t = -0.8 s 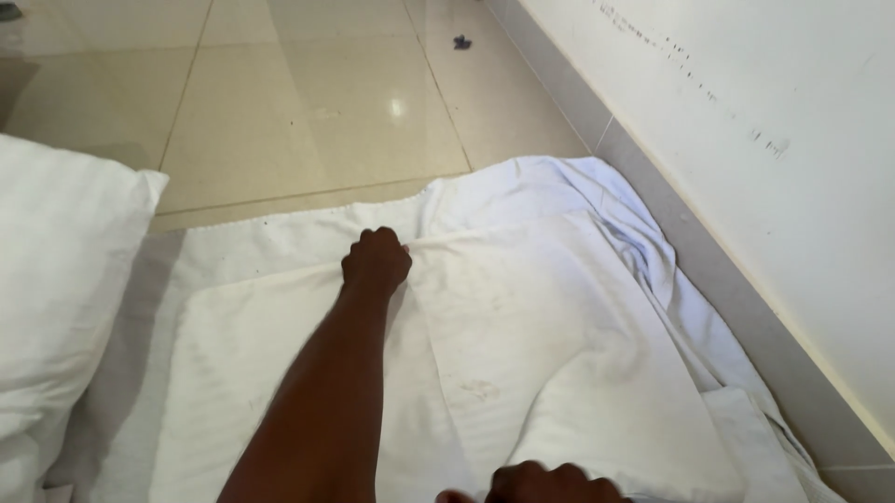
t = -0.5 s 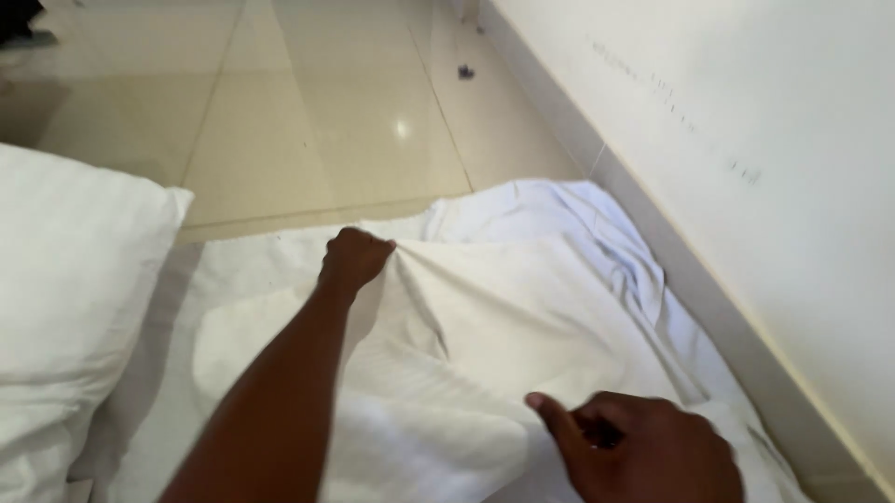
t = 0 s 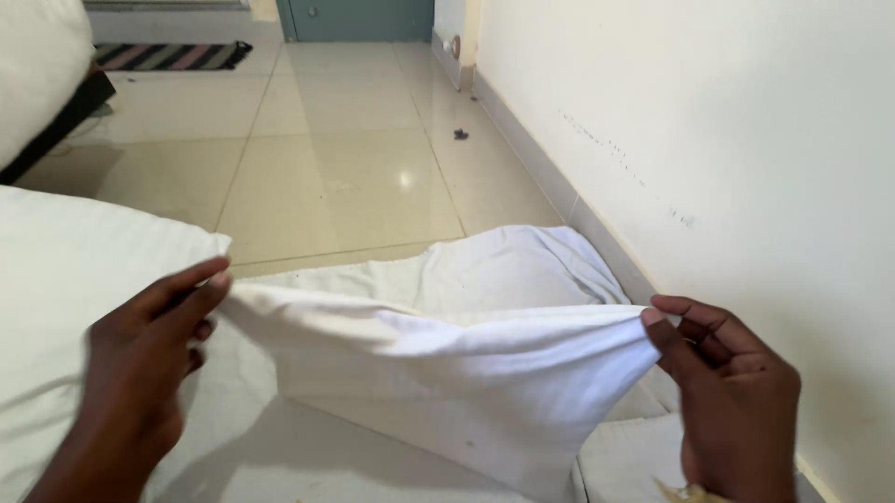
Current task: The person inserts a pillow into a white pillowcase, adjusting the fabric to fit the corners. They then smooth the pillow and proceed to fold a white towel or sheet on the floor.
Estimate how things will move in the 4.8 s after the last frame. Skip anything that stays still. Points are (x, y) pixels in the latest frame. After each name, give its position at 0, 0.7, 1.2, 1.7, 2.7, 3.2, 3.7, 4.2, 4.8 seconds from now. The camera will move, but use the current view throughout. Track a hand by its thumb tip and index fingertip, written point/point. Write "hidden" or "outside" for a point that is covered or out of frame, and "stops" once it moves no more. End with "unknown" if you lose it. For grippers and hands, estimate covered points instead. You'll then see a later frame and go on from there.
white striped pillowcase: (441, 374) (417, 412) (395, 400) (384, 399) (356, 349) (375, 396) (382, 292) (403, 400) (404, 408)
left hand: (223, 283)/(223, 268) (155, 427)/(146, 406) (137, 446)/(139, 413) (80, 420)/(67, 389) (3, 394)/outside (83, 360)/(92, 336) (109, 405)/(138, 395) outside outside
right hand: (653, 319)/(663, 301) (667, 263)/(673, 239) (597, 256)/(601, 228) (621, 249)/(626, 210) (698, 210)/(710, 195) (637, 228)/(632, 226) (612, 276)/(600, 271) (579, 431)/(574, 436) outside/(373, 434)

